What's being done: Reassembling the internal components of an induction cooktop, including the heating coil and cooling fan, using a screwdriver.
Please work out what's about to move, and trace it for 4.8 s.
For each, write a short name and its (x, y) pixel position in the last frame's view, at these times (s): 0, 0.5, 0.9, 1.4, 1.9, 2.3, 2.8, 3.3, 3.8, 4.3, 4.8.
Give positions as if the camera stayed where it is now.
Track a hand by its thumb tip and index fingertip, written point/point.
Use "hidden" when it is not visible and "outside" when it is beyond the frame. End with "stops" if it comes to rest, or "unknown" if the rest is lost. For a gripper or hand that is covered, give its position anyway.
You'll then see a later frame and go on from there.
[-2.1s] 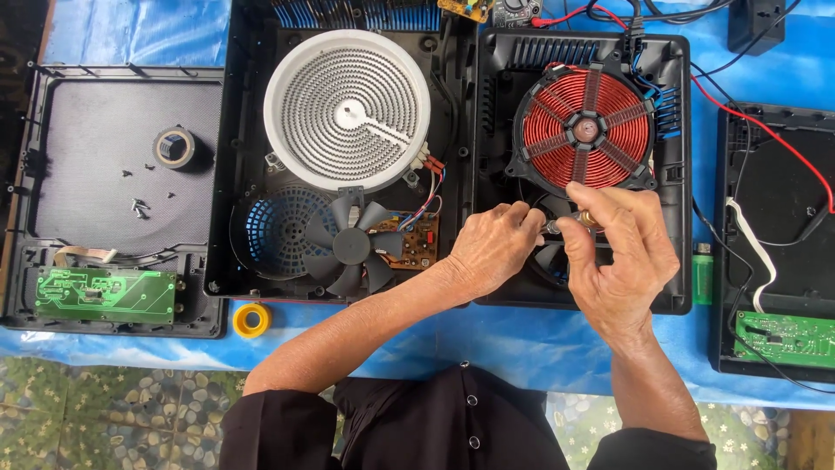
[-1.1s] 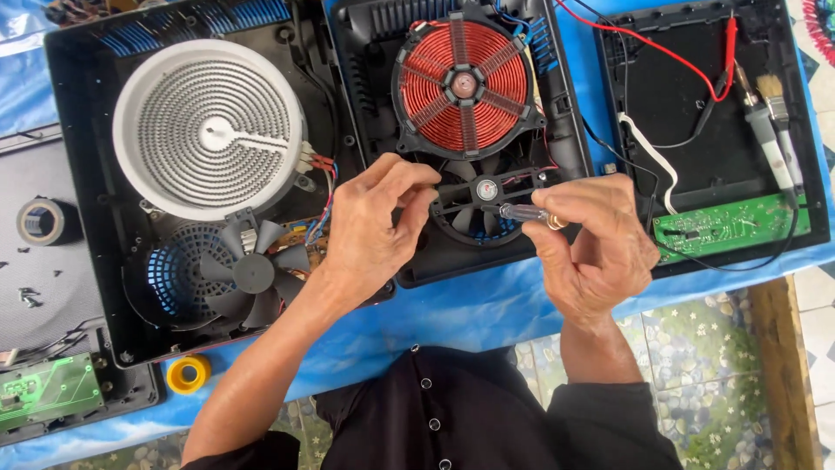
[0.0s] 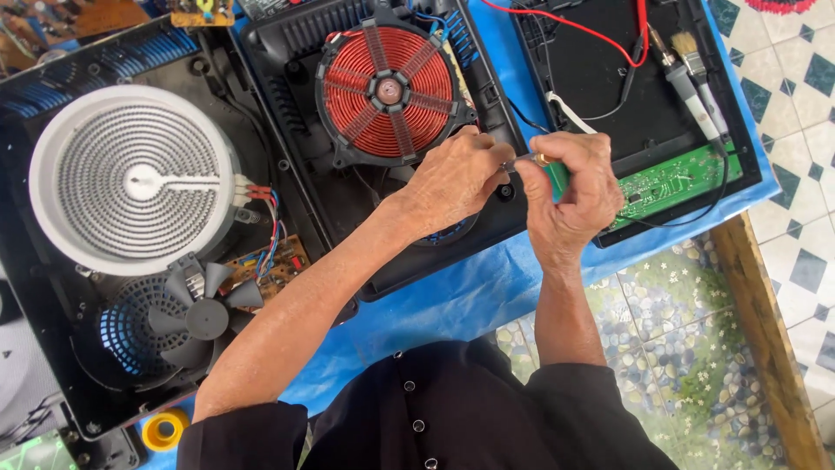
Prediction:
clear-handled screwdriver with brass cap: (524, 161) (533, 148) (520, 147) (529, 139) (532, 132) (536, 141) (524, 152) (511, 153) (504, 153) (496, 153) (491, 154)
left hand: (495, 171)/(499, 169) (505, 165)/(508, 158) (485, 164)/(490, 165) (487, 164)/(488, 170) (480, 163)/(486, 165) (487, 165)/(492, 159) (492, 170)/(484, 170) (493, 169)/(492, 162) (501, 164)/(488, 164) (501, 165)/(497, 153) (506, 158)/(498, 149)
right hand: (513, 155)/(539, 140) (503, 145)/(525, 124) (490, 143)/(510, 121) (502, 130)/(532, 109) (497, 124)/(537, 103) (513, 130)/(536, 116) (505, 144)/(525, 120) (543, 125)/(530, 126) (581, 151)/(562, 171) (520, 129)/(529, 100) (532, 83)/(533, 132)

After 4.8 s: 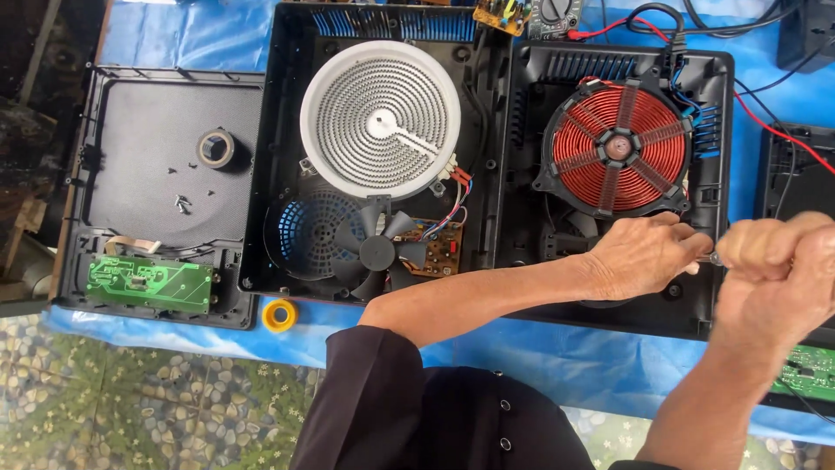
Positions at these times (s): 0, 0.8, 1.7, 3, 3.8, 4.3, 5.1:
clear-handled screwdriver with brass cap: (715, 258) (730, 266) (723, 268) hidden hidden hidden (741, 262)
left hand: (689, 263)/(687, 250) (670, 260)/(690, 251) (664, 255)/(687, 253) (661, 262)/(674, 253) (673, 253)/(662, 260) (671, 252)/(654, 250) (677, 271)/(673, 255)
right hand: (816, 220)/(778, 262) (750, 270)/(762, 258) outside/(787, 285) (794, 226)/(767, 269) (817, 224)/(759, 260) outside/(777, 261) outside/(799, 294)

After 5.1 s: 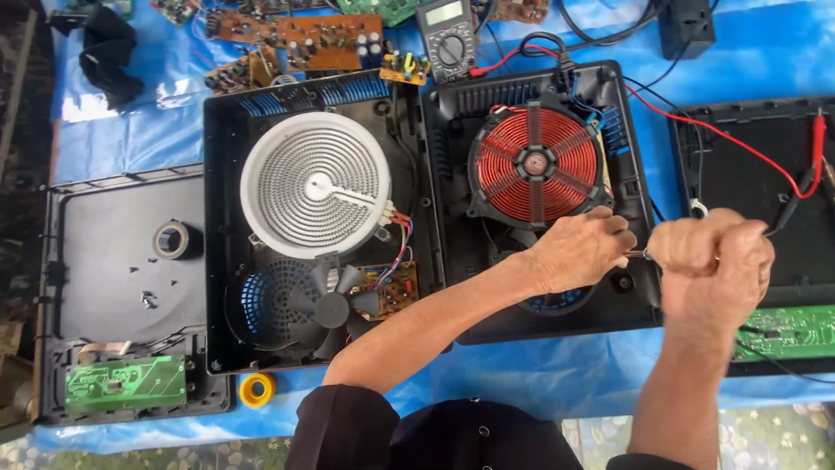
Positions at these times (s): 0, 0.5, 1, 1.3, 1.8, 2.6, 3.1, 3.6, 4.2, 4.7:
clear-handled screwdriver with brass cap: (646, 253) (651, 250) (655, 249) (658, 249) (659, 246) hidden hidden (658, 255) (677, 239) (663, 264)
left hand: (623, 263)/(616, 249) (619, 259)/(625, 244) (608, 257)/(608, 245) (622, 260)/(618, 251) (625, 244)/(615, 251) (620, 245)/(605, 248) (641, 258)/(611, 249) (626, 252)/(613, 245) (630, 255)/(615, 245) (606, 255)/(606, 255)
right hand: (758, 223)/(705, 271) (685, 248)/(683, 234) (670, 242)/(666, 267) (708, 227)/(687, 216) (768, 188)/(720, 236) (691, 180)/(677, 216) (718, 217)/(667, 227) (726, 230)/(691, 235) (693, 239)/(689, 220) (669, 253)/(673, 256)

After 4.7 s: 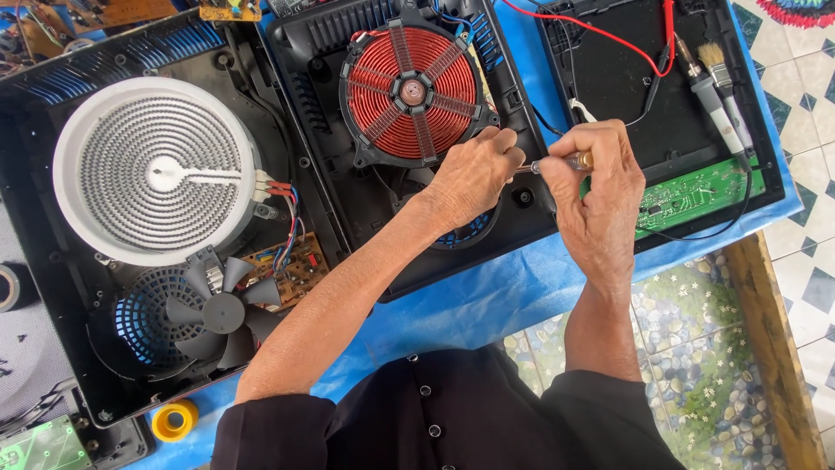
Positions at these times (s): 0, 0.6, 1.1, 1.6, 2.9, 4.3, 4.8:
clear-handled screwdriver with brass cap: (548, 164) (550, 161) (548, 154) (621, 168) (543, 172) (551, 195) (527, 186)
black cooling fan with bracket: (461, 217) (461, 217) (461, 217) (461, 217) (461, 217) (461, 217) (445, 198)
left hand: (505, 172)/(504, 172) (506, 182)/(509, 172) (508, 177)/(509, 160) (472, 130)/(489, 126) outside (20, 272)/(8, 261) (349, 253)/(344, 245)
right hand: (550, 152)/(556, 155) (557, 140)/(562, 141) (553, 132)/(557, 134) (660, 154)/(663, 156) (607, 167)/(587, 164) (530, 194)/(528, 192) (444, 214)/(443, 184)

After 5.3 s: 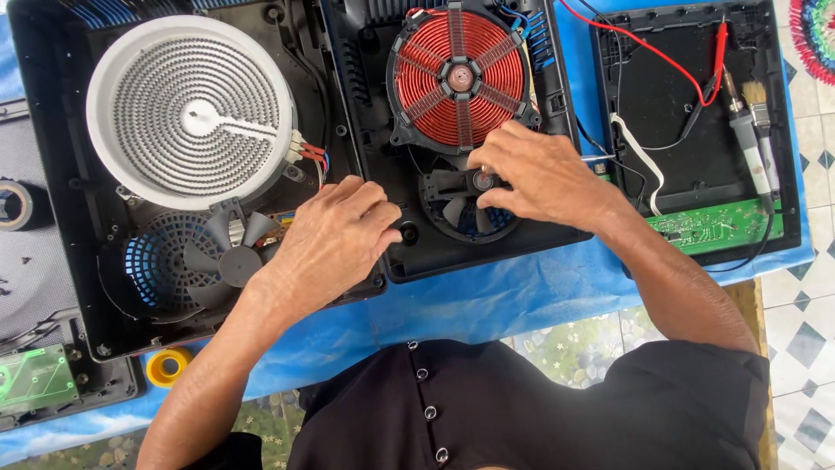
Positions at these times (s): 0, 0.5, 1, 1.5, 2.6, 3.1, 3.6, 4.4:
clear-handled screwdriver with brass cap: (548, 162) (523, 128) (529, 121) (527, 120) (532, 155) (532, 157) (530, 151) (531, 133)
black cooling fan with bracket: (483, 180) (482, 167) (486, 165) (495, 158) (505, 169) (504, 170) (502, 175) (478, 174)
left hand: (394, 231)/(390, 220) (440, 214)/(428, 221) (434, 201)/(446, 208) (460, 226)/(465, 239) outside outside (393, 253)/(387, 184) (442, 175)/(450, 162)
right hand: (477, 200)/(477, 166) (491, 173)/(491, 135) (492, 161)/(501, 133) (496, 160)/(506, 137) (503, 194)/(505, 149) (499, 195)/(504, 153) (496, 188)/(504, 160) (486, 157)/(501, 133)

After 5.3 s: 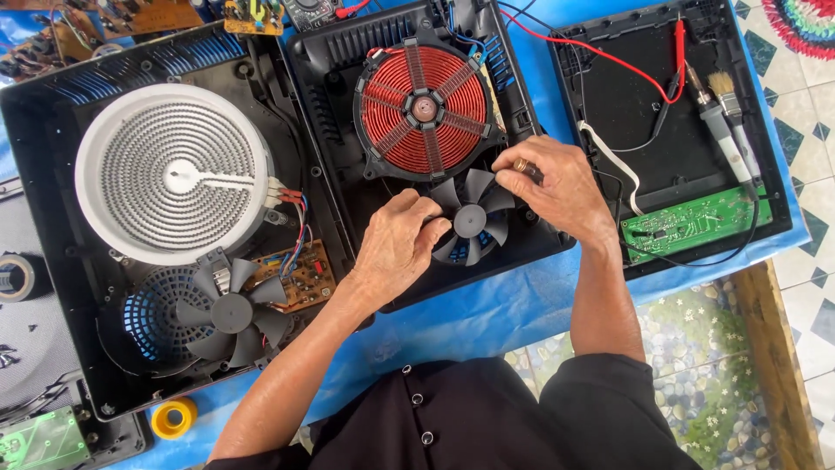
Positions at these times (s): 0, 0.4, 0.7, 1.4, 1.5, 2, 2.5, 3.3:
clear-handled screwdriver with brass cap: (532, 171) (537, 168) (523, 185) (502, 188) (503, 189) (505, 195) (489, 193) (493, 192)
black cooling fan with bracket: (470, 221) (473, 226) (482, 229) (465, 231) stops
left hand: (445, 220)/(438, 221) (455, 220)/(456, 221) (466, 230)/(471, 228) (439, 213)/(449, 207) (437, 213)/(447, 207) (436, 218)/(445, 209) (439, 221)/(443, 215) (325, 294)/(260, 240)
right hand: (494, 173)/(494, 169) (503, 168)/(500, 167) (491, 183)/(488, 170) (468, 186)/(473, 178) (468, 186)/(475, 179) (469, 191)/(472, 184) (464, 191)/(467, 182) (463, 194)/(469, 185)

